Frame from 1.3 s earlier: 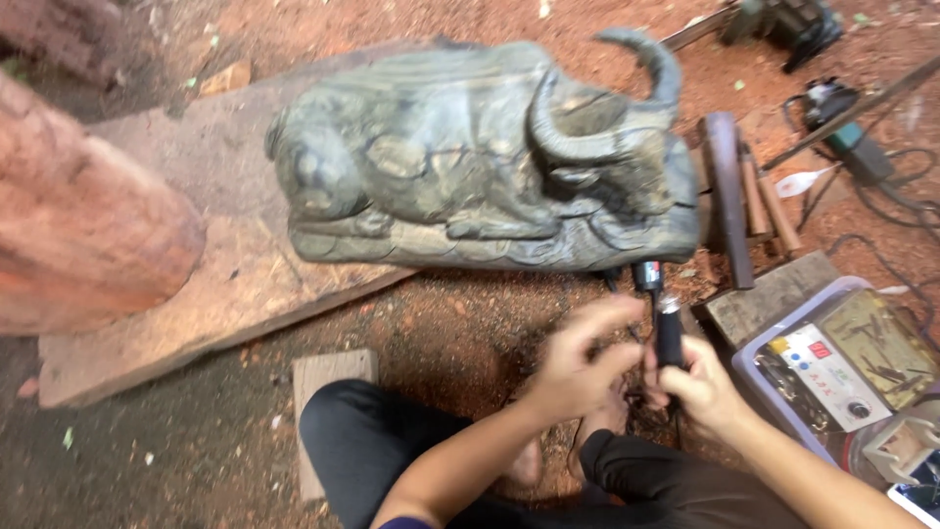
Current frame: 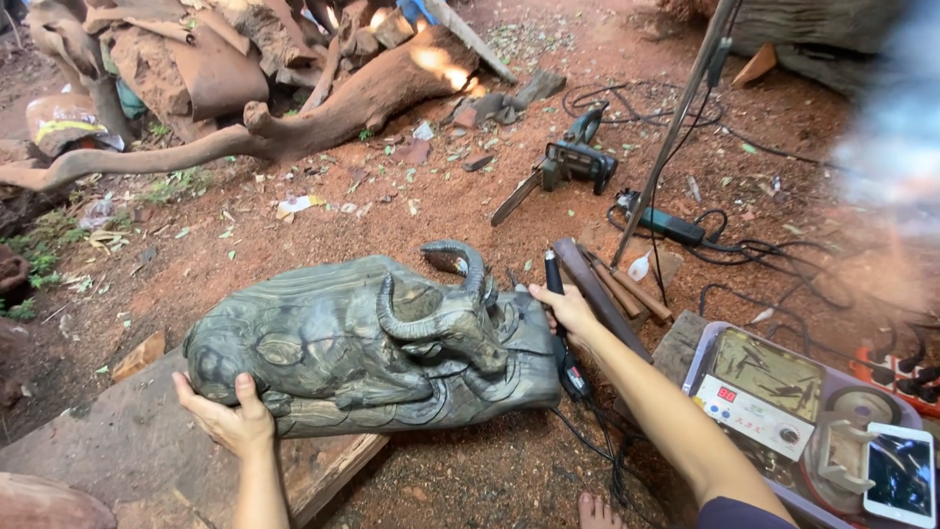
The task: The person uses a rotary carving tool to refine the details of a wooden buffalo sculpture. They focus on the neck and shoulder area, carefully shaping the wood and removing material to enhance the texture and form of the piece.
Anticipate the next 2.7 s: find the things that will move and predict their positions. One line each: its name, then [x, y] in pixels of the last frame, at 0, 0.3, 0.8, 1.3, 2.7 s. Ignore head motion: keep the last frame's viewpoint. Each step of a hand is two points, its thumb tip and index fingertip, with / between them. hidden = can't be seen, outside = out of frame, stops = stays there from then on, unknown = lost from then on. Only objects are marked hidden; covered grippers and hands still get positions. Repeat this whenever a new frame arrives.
black rotary carving handpiece: [554, 282] [567, 306] [631, 337] [719, 418] [628, 467]
left hand: [240, 378]/[176, 379] [232, 381]/[171, 374] [367, 499]/[351, 483] [556, 481]/[568, 469] [516, 514]/[517, 487]
right hand: [529, 289]/[543, 304] [539, 311]/[554, 322] [608, 353]/[617, 334] [715, 449]/[713, 373] [643, 510]/[622, 426]

